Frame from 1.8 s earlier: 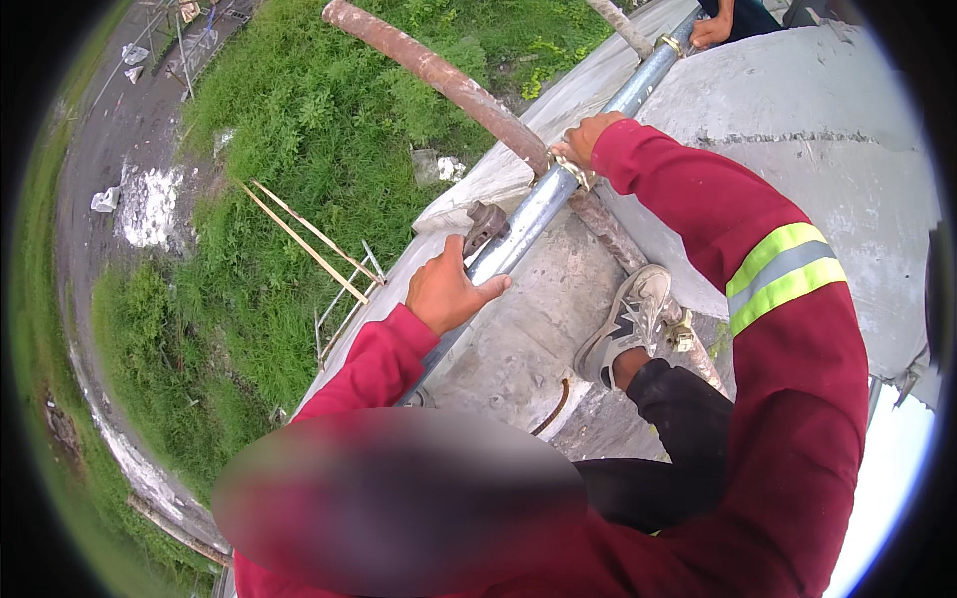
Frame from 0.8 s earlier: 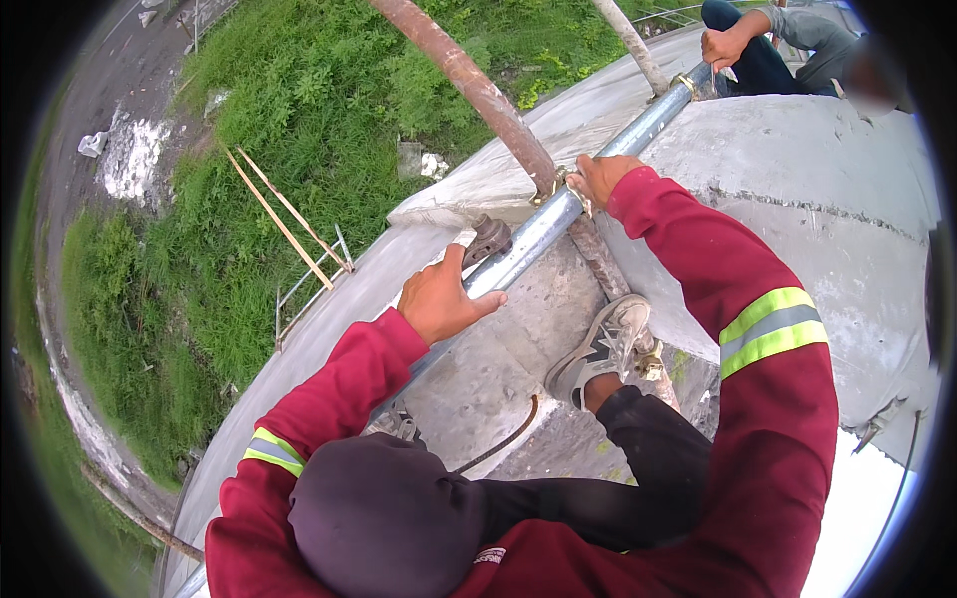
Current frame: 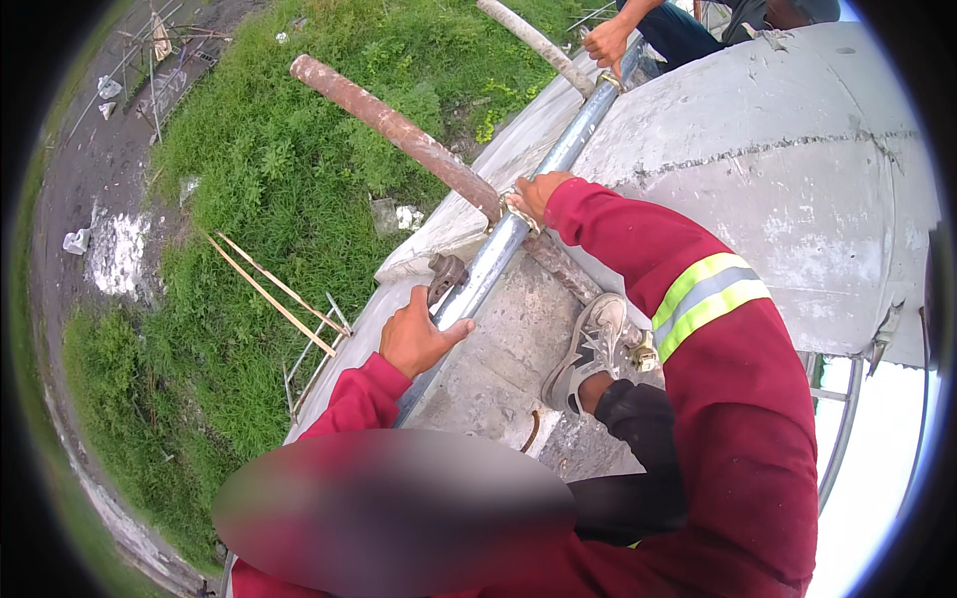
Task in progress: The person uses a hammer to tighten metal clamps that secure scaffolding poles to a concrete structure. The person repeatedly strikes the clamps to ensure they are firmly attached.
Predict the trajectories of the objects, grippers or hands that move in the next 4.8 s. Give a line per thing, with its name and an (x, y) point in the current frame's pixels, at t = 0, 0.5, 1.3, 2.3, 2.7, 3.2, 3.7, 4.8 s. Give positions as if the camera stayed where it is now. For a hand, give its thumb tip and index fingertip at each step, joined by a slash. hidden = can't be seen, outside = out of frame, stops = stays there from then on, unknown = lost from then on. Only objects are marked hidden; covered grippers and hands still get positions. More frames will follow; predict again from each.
steel ratchet wrench with pointed handle: (432, 293) (428, 296) (450, 222) (472, 250) (461, 209) (545, 144) (502, 129) (478, 235)
left hand: (470, 324)/(428, 297) (469, 327)/(423, 298) (485, 192)/(480, 218) (498, 208)/(489, 235) (495, 202)/(456, 218) (528, 159)/(548, 158) (505, 153)/(520, 155) (484, 254)/(476, 226)
right hand: (511, 199)/(528, 190) (490, 225)/(508, 241) (469, 237)/(464, 239) (469, 252)/(466, 248) (458, 263)/(457, 251) (457, 269)/(458, 260) (473, 262)/(538, 237) (523, 183)/(542, 188)

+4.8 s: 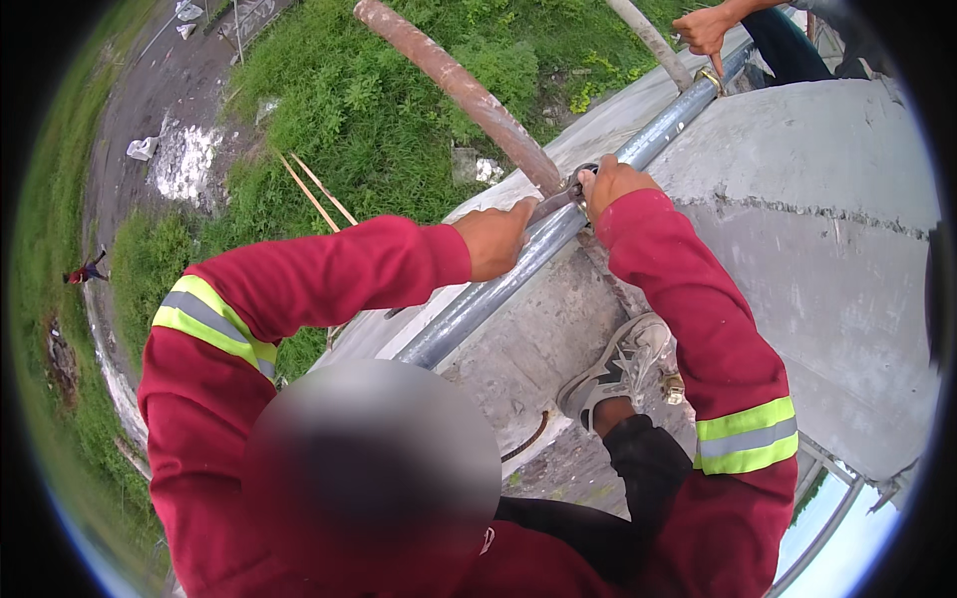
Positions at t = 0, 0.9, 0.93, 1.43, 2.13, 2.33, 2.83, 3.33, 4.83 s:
steel ratchet wrench with pointed handle: (526, 218) (576, 94) (566, 95) (514, 177) (517, 215) (533, 91) (511, 205) (514, 113) (498, 172)
left hand: (527, 241)/(528, 207) (570, 114)/(577, 113) (560, 117)/(567, 114) (494, 180)/(523, 161) (486, 229)/(494, 206) (510, 93)/(526, 87) (481, 213)/(486, 198) (517, 131)/(515, 116) (480, 181)/(488, 171)
right hand: (589, 172)/(611, 181) (592, 155)/(616, 177) (592, 155)/(616, 177) (593, 156)/(618, 183) (590, 150)/(616, 176) (588, 150)/(613, 173) (579, 148)/(603, 174) (580, 159)/(611, 170) (515, 237)/(509, 238)

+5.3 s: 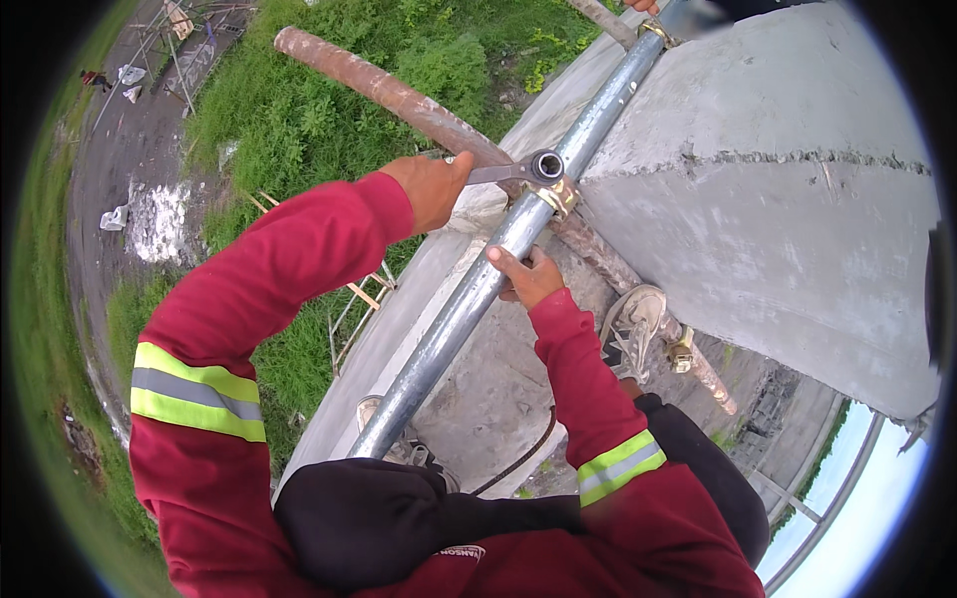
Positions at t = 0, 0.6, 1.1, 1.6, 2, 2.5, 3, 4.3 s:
steel ratchet wrench with pointed handle: (456, 178) (461, 158) (464, 120) (445, 119) (482, 205) (460, 105) (454, 206) (433, 132)
left hand: (438, 196)/(448, 175) (455, 166)/(461, 149) (468, 139)/(467, 124) (459, 141)/(469, 124) (482, 221)/(474, 198) (459, 119)/(470, 104) (446, 210)/(453, 183) (436, 143)/(453, 128)
right hand: (494, 253)/(512, 261) (535, 157)/(576, 157) (541, 152)/(583, 157) (543, 145)/(583, 161) (534, 148)/(570, 143) (542, 164)/(571, 174) (450, 284)/(446, 269) (447, 298)/(443, 276)

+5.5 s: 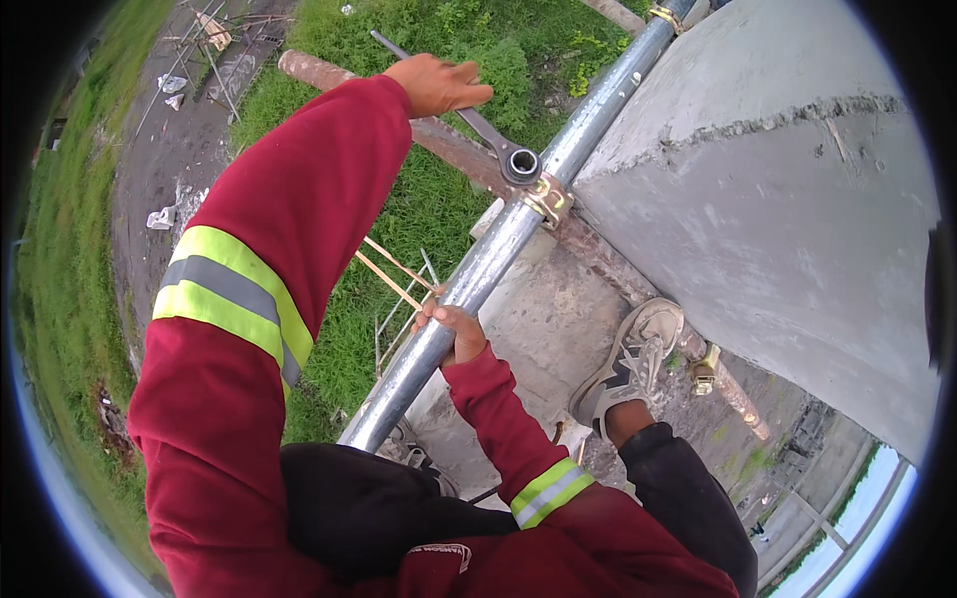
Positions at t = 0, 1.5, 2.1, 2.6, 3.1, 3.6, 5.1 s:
steel ratchet wrench with pointed handle: (458, 103) (440, 118) (425, 188) (418, 172) (431, 126) (415, 164) (423, 134)
left hand: (449, 97)/(467, 91) (433, 109)/(458, 102) (423, 177)/(437, 163) (421, 178)/(434, 161) (434, 127)/(448, 119) (428, 178)/(429, 154) (429, 135)/(433, 116)
right hand: (439, 312)/(441, 290) (447, 307)/(447, 283) (439, 310)/(439, 287) (442, 300)/(441, 280) (446, 304)/(443, 286) (448, 292)/(445, 278) (444, 307)/(445, 289)

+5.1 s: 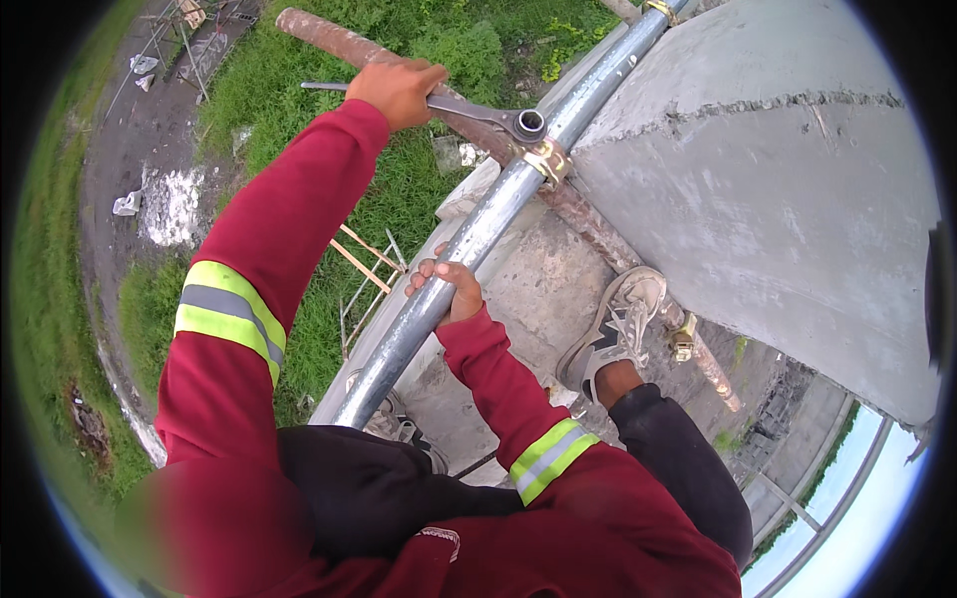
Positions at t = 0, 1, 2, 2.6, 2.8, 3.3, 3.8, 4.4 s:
steel ratchet wrench with pointed handle: (422, 99) (421, 155) (427, 105) (418, 142) (420, 114) (428, 95) (438, 84) (338, 257)
left hand: (427, 100)/(433, 82) (421, 154)/(441, 132) (413, 109)/(418, 97) (403, 140)/(412, 127) (404, 110)/(417, 96) (421, 104)/(433, 90) (460, 76)/(453, 82) (329, 250)/(357, 233)
right hand: (439, 269)/(437, 252) (451, 273)/(450, 256) (446, 268)/(443, 254) (451, 273)/(447, 256) (450, 270)/(445, 255) (452, 265)/(445, 250) (462, 254)/(459, 244) (463, 261)/(467, 247)

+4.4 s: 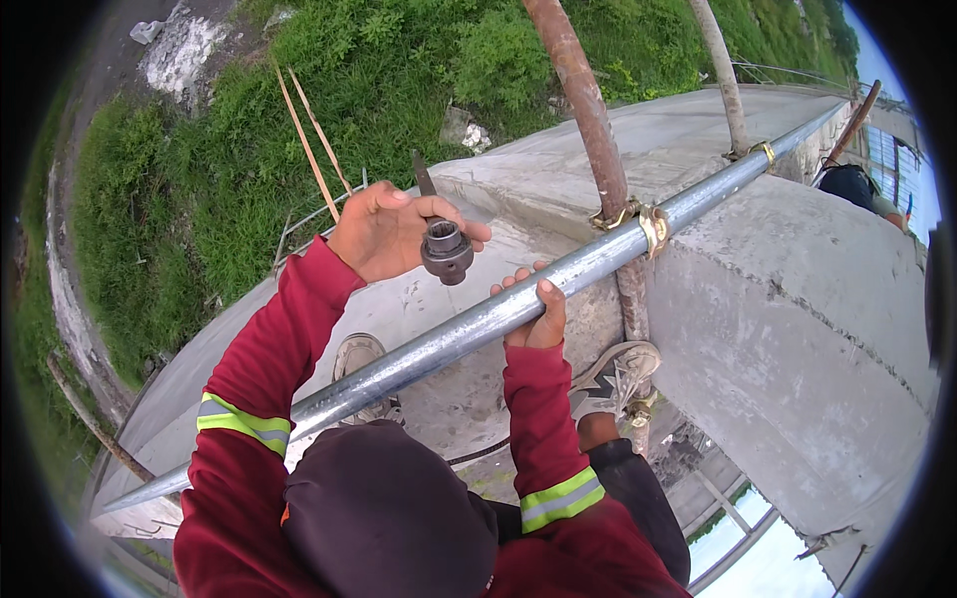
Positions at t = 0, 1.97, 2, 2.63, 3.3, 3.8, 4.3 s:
steel ratchet wrench with pointed handle: (435, 218) (573, 225) (572, 222) (482, 181) (519, 190) (497, 207) (473, 286)
left hand: (434, 206)/(466, 203) (561, 201)/(587, 174) (561, 210)/(589, 186) (471, 193)/(483, 165) (522, 209)/(530, 184) (486, 228)/(491, 214) (448, 345)/(424, 310)
right hand: (544, 282)/(539, 265) (521, 296)/(508, 291) (521, 296)/(508, 291) (532, 304)/(522, 286) (502, 296)/(499, 290) (498, 291)/(491, 285) (631, 274)/(613, 274)

